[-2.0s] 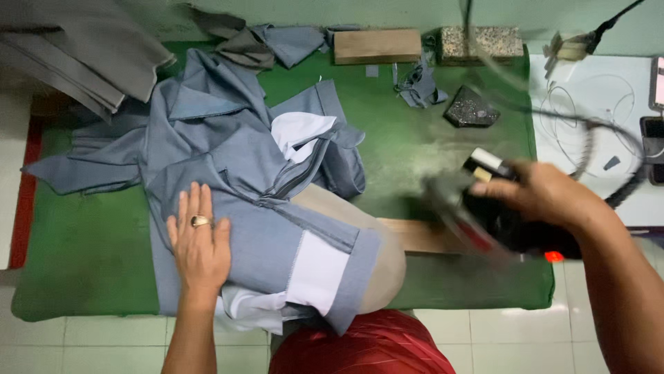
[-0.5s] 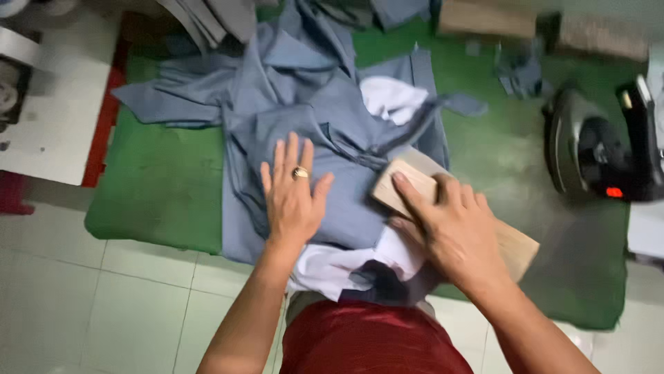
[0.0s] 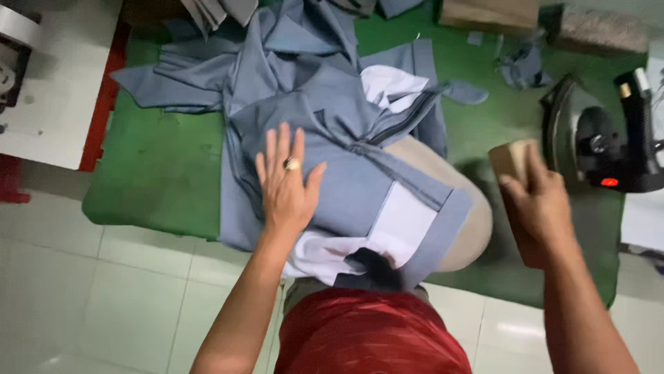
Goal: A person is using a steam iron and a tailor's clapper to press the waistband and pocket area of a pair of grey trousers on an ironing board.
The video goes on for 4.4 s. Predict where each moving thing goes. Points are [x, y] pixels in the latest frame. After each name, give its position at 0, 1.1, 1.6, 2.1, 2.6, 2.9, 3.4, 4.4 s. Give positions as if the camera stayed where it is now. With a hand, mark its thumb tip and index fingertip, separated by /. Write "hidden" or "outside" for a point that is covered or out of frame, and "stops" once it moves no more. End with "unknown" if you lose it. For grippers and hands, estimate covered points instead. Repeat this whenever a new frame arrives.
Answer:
wooden tailor's clapper: [524, 203] hidden [538, 188] stops
grey trousers with white pockets: [322, 145] [366, 77] [323, 111] [320, 105] [311, 99] [320, 119] [329, 133] [334, 127]
beige tailor's pressing ham: [441, 203] [441, 203] [441, 203] [441, 203] [352, 208] [377, 244] [375, 256] [375, 256]
right hand: [503, 187]/[528, 153] [533, 212]/[548, 193] [422, 220]/[440, 170] [452, 214]/[473, 157] [484, 216]/[462, 169] [508, 254]/[497, 207] [542, 259]/[551, 214] [465, 182]/[470, 181]

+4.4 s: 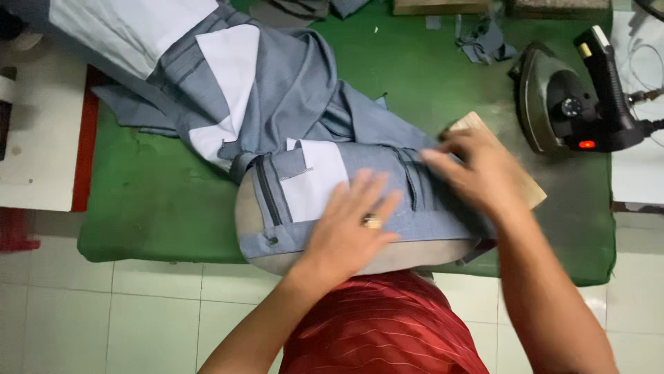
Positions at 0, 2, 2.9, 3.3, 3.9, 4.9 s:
black and steel steam iron: [569, 102] [476, 203] [248, 223] [319, 249] [327, 257] [224, 199]
grey trousers with white pockets: [296, 130] [289, 133] [240, 139] [233, 135] stops
left hand: [391, 237]/[392, 198] [337, 259]/[334, 236] [251, 247]/[240, 239] [221, 240]/[214, 227] [212, 169]/[215, 152] [244, 271]/[201, 248]
right hand: [433, 163]/[440, 161] [504, 238]/[504, 202] [275, 227]/[326, 214] [359, 294]/[379, 241] [345, 293]/[383, 266] [192, 183]/[254, 172]

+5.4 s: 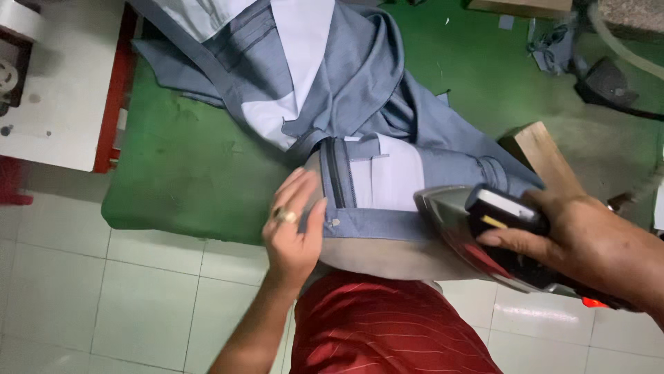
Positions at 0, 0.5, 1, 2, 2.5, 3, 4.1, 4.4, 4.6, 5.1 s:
black and steel steam iron: [498, 237] [509, 229] [472, 201] [453, 212] [452, 234] [380, 170] [520, 266] [479, 248] [417, 228] [419, 221]
grey trousers with white pockets: [348, 114] [348, 108] [344, 106] [327, 120] [339, 109] [342, 114] stops
left hand: [320, 205]/[313, 184] [378, 167]/[369, 145] [365, 165]/[351, 150] [331, 178]/[329, 169] [372, 160]/[354, 141] [402, 295]/[391, 253] [351, 196]/[347, 167] [351, 182]/[353, 145] [312, 170]/[304, 137] [318, 241]/[293, 209]
right hand: [489, 247]/[513, 232] [495, 227]/[521, 217] [443, 188]/[479, 192] [411, 181]/[482, 194] [425, 223]/[474, 229] [316, 153]/[375, 143] [517, 276]/[547, 264] [461, 273]/[508, 248] [370, 236]/[425, 223] [374, 222]/[426, 221]

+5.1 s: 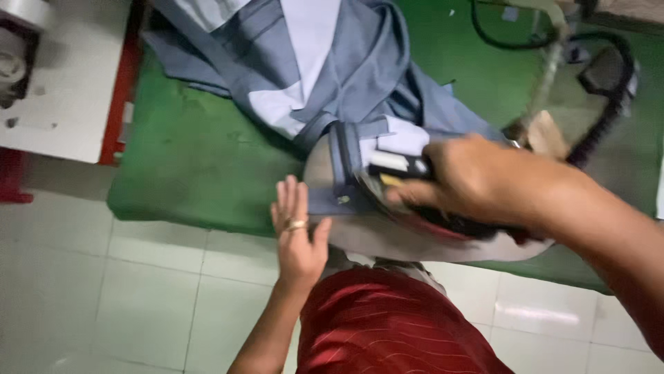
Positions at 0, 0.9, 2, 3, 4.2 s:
black and steel steam iron: [431, 197] [528, 161] [524, 234] [528, 173] [551, 200]
left hand: [327, 224]/[302, 191] [413, 233]/[418, 221] [306, 193]/[296, 181] [304, 187]/[299, 176] [307, 190]/[305, 173]
right hand: [386, 198]/[437, 198] [481, 111]/[533, 141] [512, 278]/[556, 266] [481, 110]/[523, 142] [538, 143]/[549, 140]

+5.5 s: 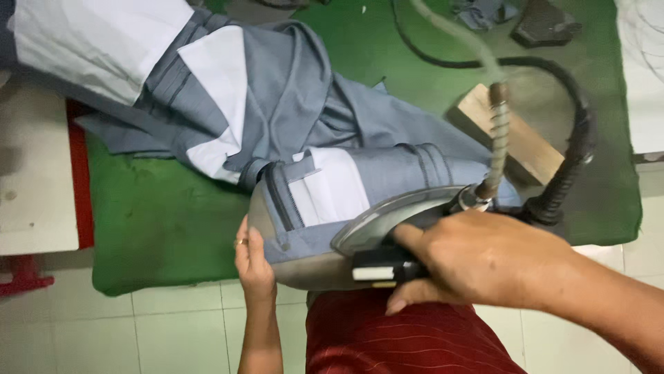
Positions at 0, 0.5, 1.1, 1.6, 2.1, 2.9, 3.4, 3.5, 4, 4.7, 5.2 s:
black and steel steam iron: [415, 239] [479, 219] [546, 220] [544, 212] [415, 226] [417, 224] [338, 219] [321, 208] [308, 213] [454, 171] [462, 189]
grey trousers with white pockets: [285, 130] [285, 130] [286, 130] [280, 134] [273, 134] [274, 133] [268, 127] stops
left hand: [251, 238]/[249, 220] [248, 235]/[245, 218] [264, 235]/[253, 245] [219, 238]/[214, 256] [210, 248]/[207, 263] [195, 245]/[205, 242] [311, 269]/[274, 237] [326, 285]/[288, 262] [520, 259]/[498, 212] [344, 244]/[300, 202] [340, 264]/[303, 223]
right hand: [390, 322]/[421, 264] [460, 242]/[488, 226] [544, 204]/[553, 199] [539, 215]/[573, 212] [394, 232]/[445, 223] [405, 237]/[431, 202] [292, 228]/[348, 206] [263, 211]/[319, 187] [248, 243]/[293, 204] [400, 142]/[446, 136] [427, 160]/[465, 156]

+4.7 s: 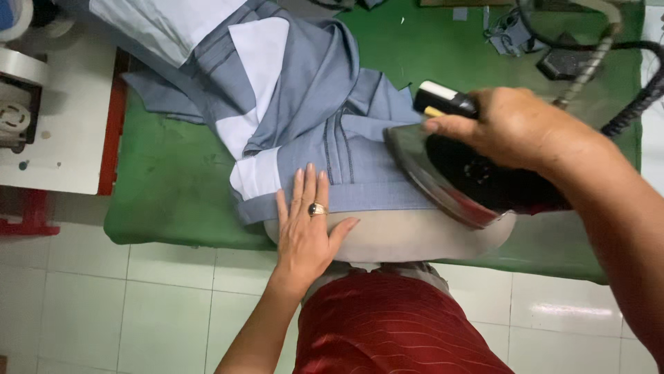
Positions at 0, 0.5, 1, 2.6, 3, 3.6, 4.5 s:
black and steel steam iron: [472, 166] [477, 185] [427, 198] [383, 191] [396, 198] [490, 183] [401, 204]
left hand: [355, 225]/[322, 178] [348, 242]/[321, 197] [330, 248]/[305, 206] unknown
right hand: [427, 130]/[469, 135] [448, 151]/[484, 156] [417, 209]/[451, 192] [323, 215]/[360, 189] [348, 210]/[387, 191] [464, 165]/[488, 161] [381, 240]/[422, 204]

